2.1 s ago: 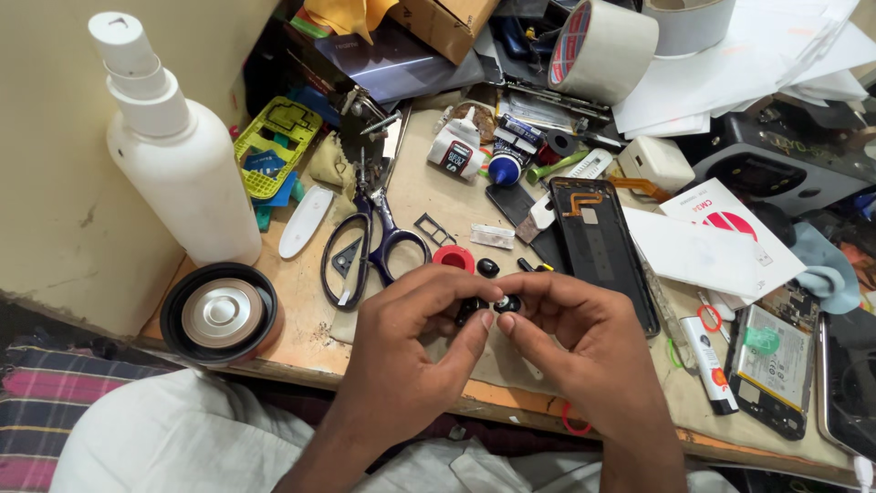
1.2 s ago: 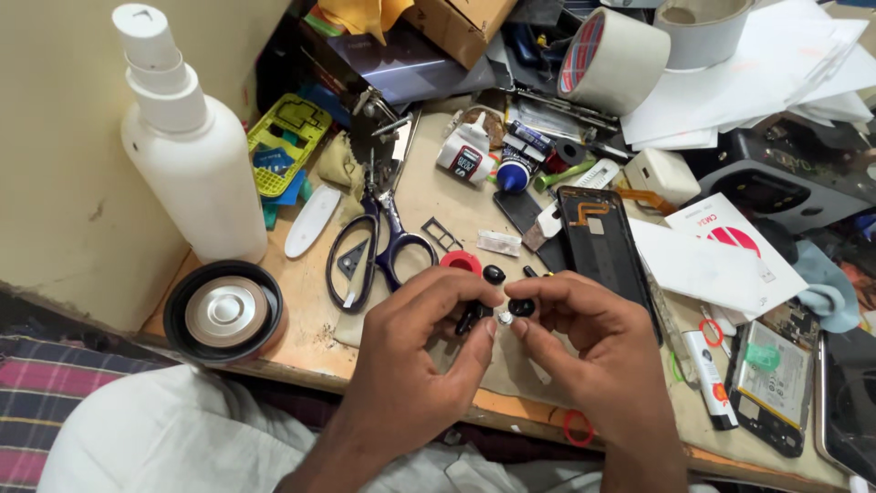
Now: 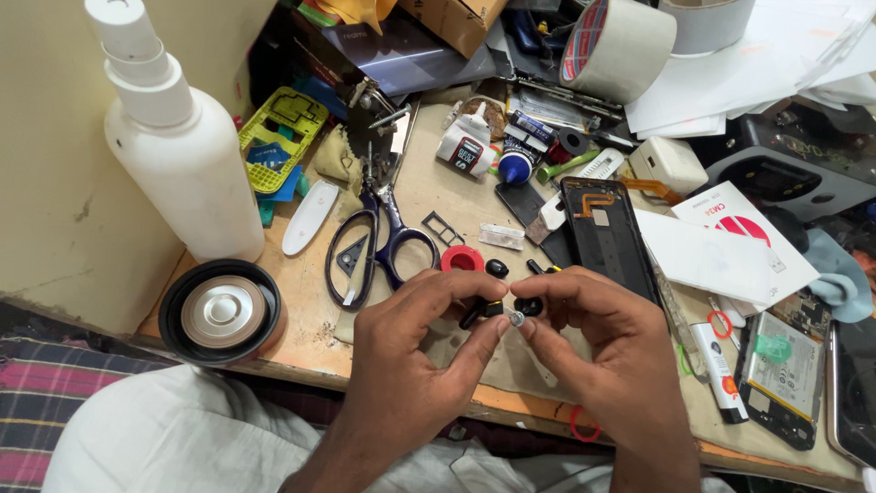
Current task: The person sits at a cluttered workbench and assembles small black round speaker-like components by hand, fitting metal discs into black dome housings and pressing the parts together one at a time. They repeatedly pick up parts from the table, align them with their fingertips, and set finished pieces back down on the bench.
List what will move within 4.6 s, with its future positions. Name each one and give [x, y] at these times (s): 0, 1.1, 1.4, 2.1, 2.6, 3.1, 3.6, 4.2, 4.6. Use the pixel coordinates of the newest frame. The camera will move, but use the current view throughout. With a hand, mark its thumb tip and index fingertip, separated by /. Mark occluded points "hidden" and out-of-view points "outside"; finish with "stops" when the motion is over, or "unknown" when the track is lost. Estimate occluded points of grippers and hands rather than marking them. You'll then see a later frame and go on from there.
black dome earbud cap: [528, 305] [522, 306] [527, 306] [513, 311] [514, 305] [510, 304] [511, 307] [510, 307] [507, 316]
right hand: [524, 330]/[516, 291] [513, 327]/[504, 293] [523, 330]/[513, 295] [507, 335]/[499, 295] [510, 328]/[501, 289] [517, 324]/[505, 287] [522, 314]/[508, 291] [514, 310]/[508, 289] [511, 319]/[510, 298]

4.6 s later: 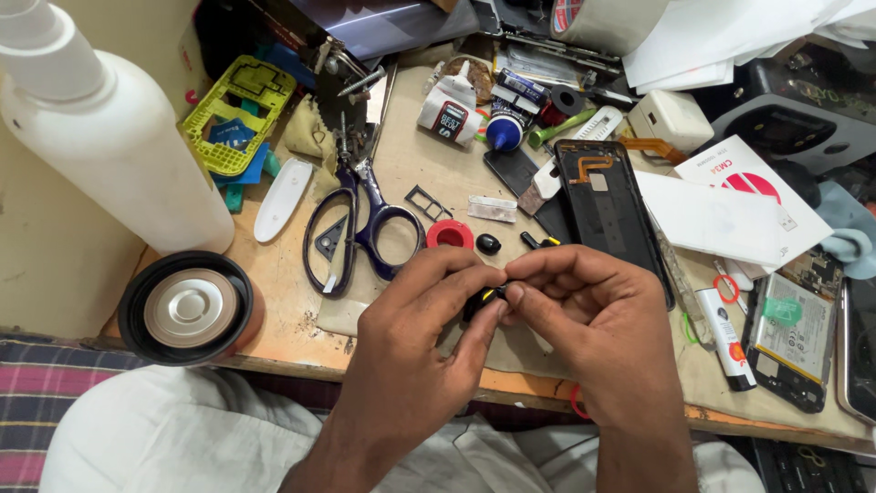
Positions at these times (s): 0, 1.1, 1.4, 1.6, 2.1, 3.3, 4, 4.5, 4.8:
black earbud body with wired metal speaker disc: [482, 299] [477, 304] [478, 305] [479, 307] [480, 311] [479, 311] [480, 312] stops
black dome earbud cap: [508, 290] [508, 289] [506, 292] [506, 293] [504, 297] [502, 297] [503, 299] [502, 305] [499, 306]
left hand: [497, 309]/[494, 270] [491, 316]/[493, 271] [492, 319]/[496, 273] [492, 320]/[495, 275] [490, 325]/[495, 281] [493, 320]/[494, 278] [493, 325]/[493, 280] [490, 329]/[494, 287] [489, 331]/[494, 289]
right hand: [513, 294]/[511, 272] [509, 303]/[504, 262] [510, 299]/[504, 263] [507, 300]/[503, 264] [505, 306]/[502, 272] [507, 306]/[490, 292] [508, 309]/[487, 295] [505, 315]/[485, 306] [503, 318]/[484, 310]

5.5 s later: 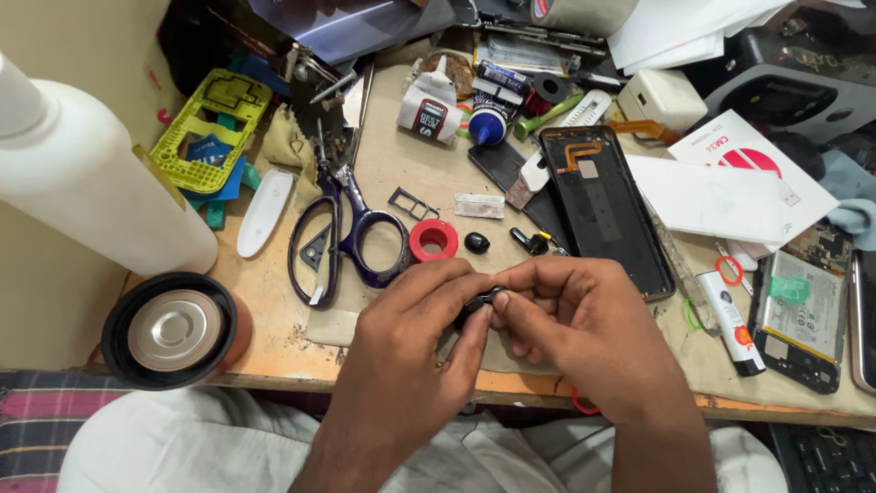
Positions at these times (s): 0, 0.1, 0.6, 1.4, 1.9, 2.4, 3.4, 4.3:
black dome earbud cap: [494, 294] [497, 289] [498, 288] [501, 294] [505, 297] [513, 286] stops
right hand: [502, 306]/[484, 293] [508, 308]/[487, 285] [515, 311]/[503, 273] [509, 315]/[509, 281] [511, 317]/[508, 284] [517, 307]/[512, 274] [522, 312]/[516, 274] [520, 309]/[508, 273]

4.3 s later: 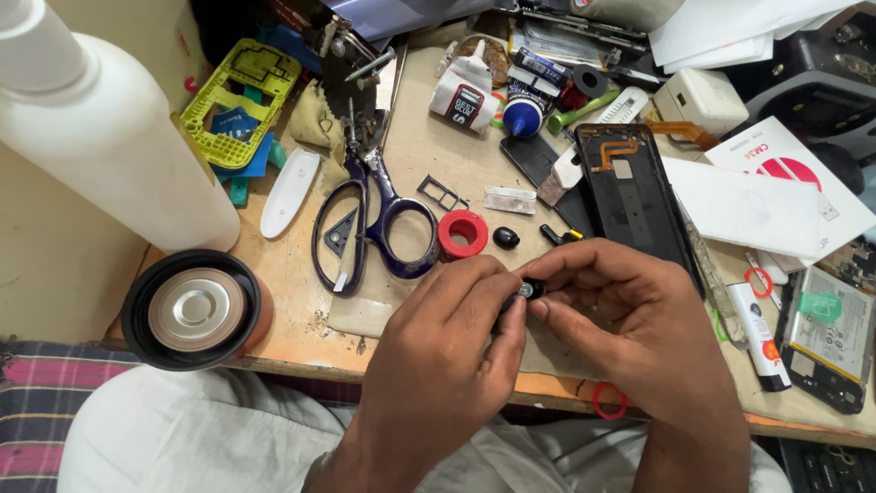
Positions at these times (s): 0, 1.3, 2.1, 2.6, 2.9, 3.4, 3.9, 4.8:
black earbud body with wired metal speaker disc: [504, 307] [522, 307] [520, 294] [519, 289] [519, 287] [520, 292] [524, 303] [531, 306]
black dome earbud cap: [531, 289] [516, 277] [512, 281] [512, 282] [512, 282] [510, 287] [512, 300] [509, 294]
left hand: [522, 309]/[513, 278] [509, 303]/[515, 257] [510, 302]/[514, 260] [505, 305]/[513, 259] [508, 305]/[517, 260] [511, 306]/[517, 264] [510, 321]/[514, 275] [504, 318]/[511, 275]
right hand: [543, 311]/[532, 274] [533, 285]/[526, 259] [538, 300]/[527, 264] [527, 295]/[524, 267] [529, 292]/[526, 267] [534, 309]/[532, 288] [529, 316]/[531, 291] [523, 327]/[519, 288]

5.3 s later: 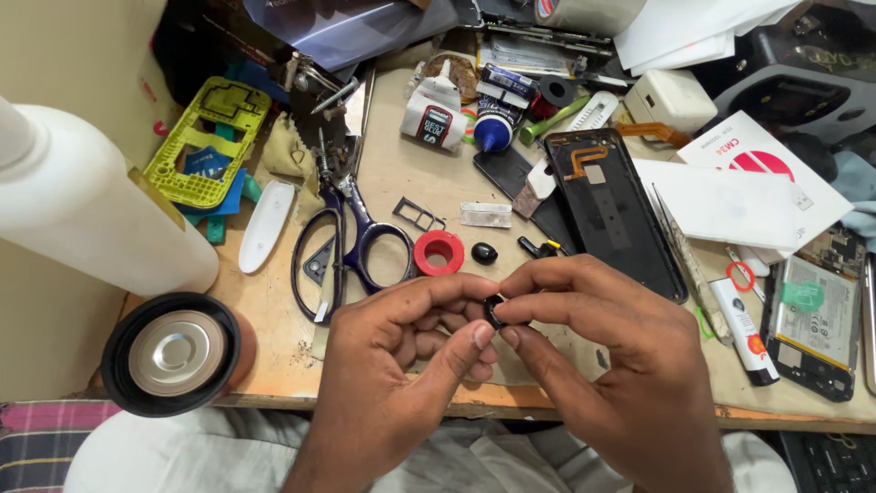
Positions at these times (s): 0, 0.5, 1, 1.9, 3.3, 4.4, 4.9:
black earbud body with wired metal speaker disc: [513, 320] hidden hidden hidden [509, 341] [531, 281] [512, 273]
black dome earbud cap: [494, 311] [481, 309] [487, 299] [488, 314] [486, 315] [445, 314] [460, 308]
left hand: [484, 332]/[493, 293] [476, 323]/[484, 293] [481, 321]/[487, 278] [485, 336]/[490, 294] [481, 330]/[484, 295] [455, 329]/[448, 294] [461, 324]/[464, 292]
right hand: [509, 337]/[507, 302] [493, 334]/[493, 308] [501, 324]/[506, 304] [509, 332]/[512, 303] [521, 327]/[511, 306] [551, 290]/[558, 237] [529, 291]/[524, 251]

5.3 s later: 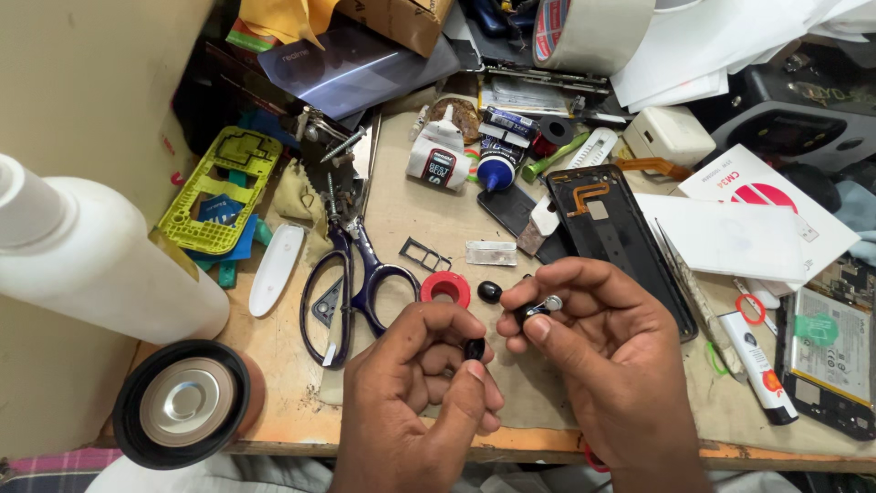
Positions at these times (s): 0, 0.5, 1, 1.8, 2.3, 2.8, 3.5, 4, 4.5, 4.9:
black earbud body with wired metal speaker disc: [530, 314] [531, 317] [534, 329] [529, 319] [526, 331] [516, 321] [520, 337] [528, 335] [522, 344] [528, 340]
black dome earbud cap: [475, 349] [479, 348] [482, 346] [496, 344] [494, 345] [489, 344] [503, 364] stops
left hand: [474, 366]/[478, 328] [482, 367]/[486, 334] [488, 367]/[487, 326] [508, 363]/[495, 321] [506, 368]/[491, 323] [499, 371]/[481, 318] [507, 395]/[491, 342] [510, 399]/[492, 342] [511, 406]/[497, 351] [506, 399]/[495, 347]
right hand: [540, 323]/[542, 277] [531, 324]/[540, 272] [538, 338]/[550, 285] [526, 337]/[536, 283] [518, 348]/[533, 305] [521, 347]/[527, 312] [514, 359]/[535, 338] [522, 349]/[556, 322] [513, 348]/[559, 329] [517, 351]/[563, 329]

